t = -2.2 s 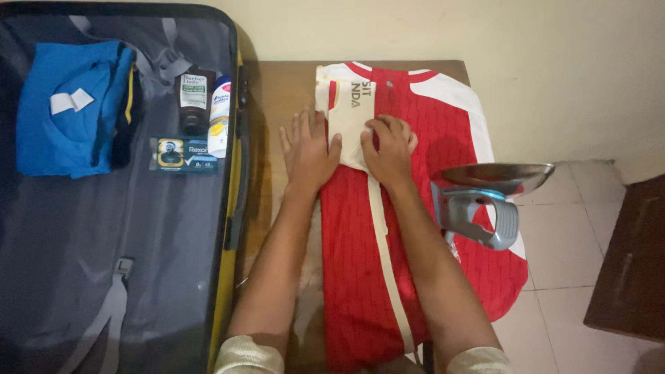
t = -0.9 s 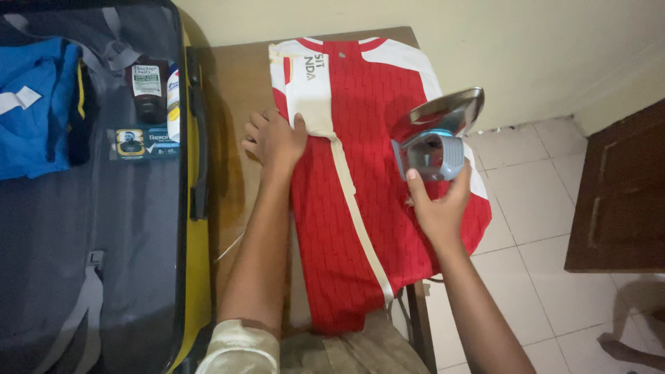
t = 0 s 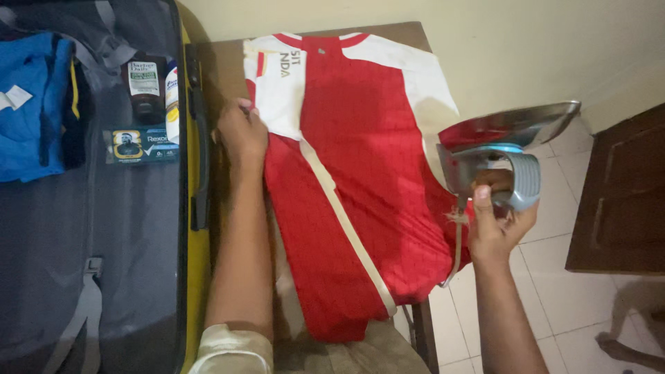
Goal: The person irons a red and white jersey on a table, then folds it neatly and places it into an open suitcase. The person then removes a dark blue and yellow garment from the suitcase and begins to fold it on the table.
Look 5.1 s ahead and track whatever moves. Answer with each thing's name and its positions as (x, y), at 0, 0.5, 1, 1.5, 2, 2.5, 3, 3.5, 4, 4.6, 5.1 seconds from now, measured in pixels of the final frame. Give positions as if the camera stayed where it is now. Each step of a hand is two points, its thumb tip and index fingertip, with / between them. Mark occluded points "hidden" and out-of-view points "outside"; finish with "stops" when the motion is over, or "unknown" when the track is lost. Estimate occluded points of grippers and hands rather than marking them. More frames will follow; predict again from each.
grey and teal clothes iron: (497, 158) (482, 173) (468, 187) (493, 193) (533, 184) (547, 181) (527, 190) (528, 198) (530, 209) stops
left hand: (253, 111)/(247, 104) (287, 150)/(248, 130) (318, 237)/(269, 199) (305, 279)/(287, 284) (278, 284)/(265, 295) (276, 270)/(249, 233) (349, 240)/(325, 197) (379, 201)/(357, 161) (393, 157)/(379, 126) (459, 142)/(463, 128) (464, 151)/(465, 151)
right hand: (482, 188)/(495, 182) (466, 200)/(479, 194) (457, 215)/(473, 217) (479, 220)/(487, 219) (526, 213)/(545, 204) (540, 214)/(559, 207) (515, 219)/(525, 217) (508, 222)/(518, 222) (484, 261)/(509, 273) (457, 261)/(462, 255) (456, 261)/(462, 256)

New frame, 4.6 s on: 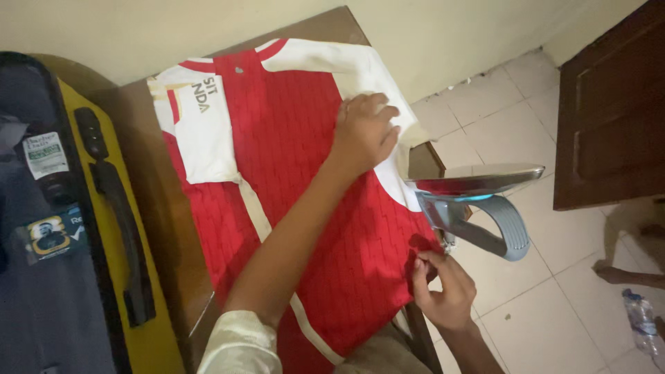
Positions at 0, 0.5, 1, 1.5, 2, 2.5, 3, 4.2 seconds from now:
red and white jersey: (299, 206) (302, 203) (300, 202) (295, 203) (294, 203) (291, 203) (289, 203) (276, 202)
left hand: (396, 130)/(396, 113) (406, 136)/(407, 136) (369, 142)/(375, 120) (384, 139)/(390, 128) (348, 138)/(368, 124) (337, 118)/(340, 111) (322, 117)/(302, 96) (207, 106)/(214, 96)
right hand: (419, 260)/(422, 253) (420, 258)/(424, 252) (414, 254)/(425, 230) (406, 252)/(421, 223) (400, 249)/(410, 225) (400, 262)/(413, 242) (389, 270)/(398, 262) (351, 348)/(330, 308)

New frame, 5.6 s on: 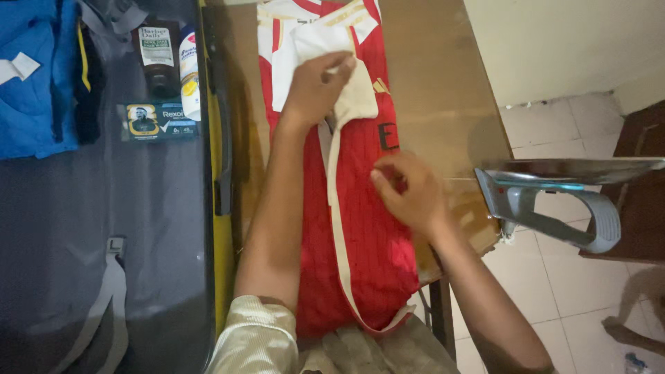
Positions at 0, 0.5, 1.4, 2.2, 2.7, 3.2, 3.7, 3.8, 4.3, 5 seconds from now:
red and white jersey: (345, 166) (345, 161) (344, 167) (343, 165) (339, 159) (341, 146) (342, 141) (344, 140) (344, 142) (340, 131)
left hand: (347, 67)/(346, 62) (320, 78)/(305, 49) (325, 63)/(295, 28) (318, 56)/(303, 38) (329, 88)/(308, 57) (327, 67)/(308, 36) (325, 65)/(308, 33) (326, 64)/(309, 32) (323, 63)/(307, 32) (359, 115)/(335, 76)
right hand: (374, 173)/(378, 162) (348, 87)/(354, 60) (345, 75)/(365, 39) (341, 109)/(346, 99) (340, 114)/(343, 77) (339, 84)/(344, 46) (338, 75)/(343, 39) (338, 73)/(342, 37) (338, 72)/(342, 36) (357, 97)/(365, 61)

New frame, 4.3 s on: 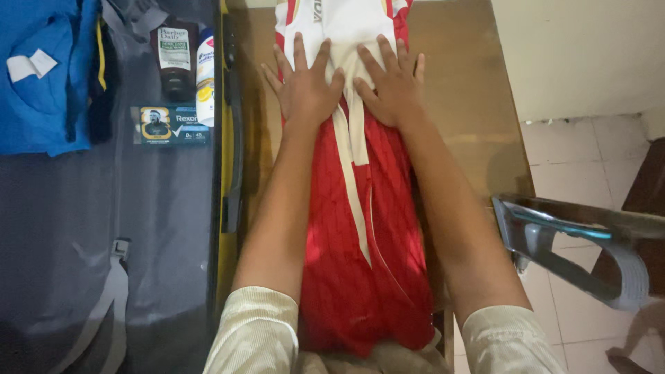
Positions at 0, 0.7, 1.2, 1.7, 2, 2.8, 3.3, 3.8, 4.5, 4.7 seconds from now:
red and white jersey: (357, 154) (354, 143) (356, 152) (350, 162) stops
left hand: (340, 73)/(326, 40) (374, 129)/(352, 88) (368, 206)/(369, 153) (365, 257)/(344, 212) (355, 262)/(342, 217) (355, 147)/(330, 110) (354, 112)/(330, 91) (347, 93)/(339, 61) stops
right hand: (355, 83)/(362, 46) (373, 109)/(384, 72) (385, 180)/(397, 133) (398, 333)/(401, 299) (386, 354)/(388, 341) (373, 108)/(371, 89) (364, 90)/(366, 74) (371, 84)/(375, 68) (375, 78)/(400, 45) (385, 79)/(409, 50)

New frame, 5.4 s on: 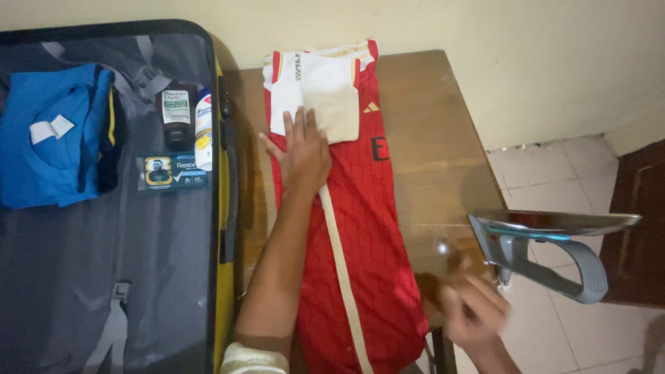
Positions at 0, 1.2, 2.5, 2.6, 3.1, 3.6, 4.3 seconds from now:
grey and teal clothes iron: (547, 247) (544, 234) (375, 197) (382, 197) (386, 199) (396, 236) (403, 263)
left hand: (323, 134)/(309, 111) (339, 226)/(320, 131) (324, 210)/(313, 144) (323, 208)/(311, 145) (325, 199)/(309, 168) (365, 312)/(334, 294) (369, 339)/(357, 342)
right hand: (444, 283)/(440, 282) (541, 268)/(536, 256) (385, 186)/(384, 144) (389, 185)/(390, 143) (396, 182)/(398, 140) (416, 228)/(412, 178) (425, 256)/(421, 201)

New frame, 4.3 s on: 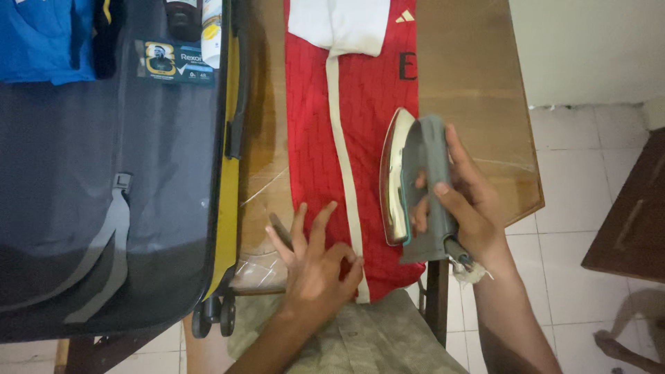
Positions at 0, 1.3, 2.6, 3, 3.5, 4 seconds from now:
grey and teal clothes iron: (420, 187) (408, 218) (434, 208) (392, 179) (394, 161) (405, 157)
left hand: (361, 263)/(349, 264) (360, 295)/(346, 224) (360, 227)/(352, 193) (351, 198)/(341, 155) (350, 189)/(344, 142) (346, 181)/(335, 140)
right hand: (440, 189)/(450, 128) (426, 224)/(434, 171) (452, 216)/(463, 160) (415, 179)/(410, 125) (416, 157)/(409, 106) (425, 153)/(426, 97)

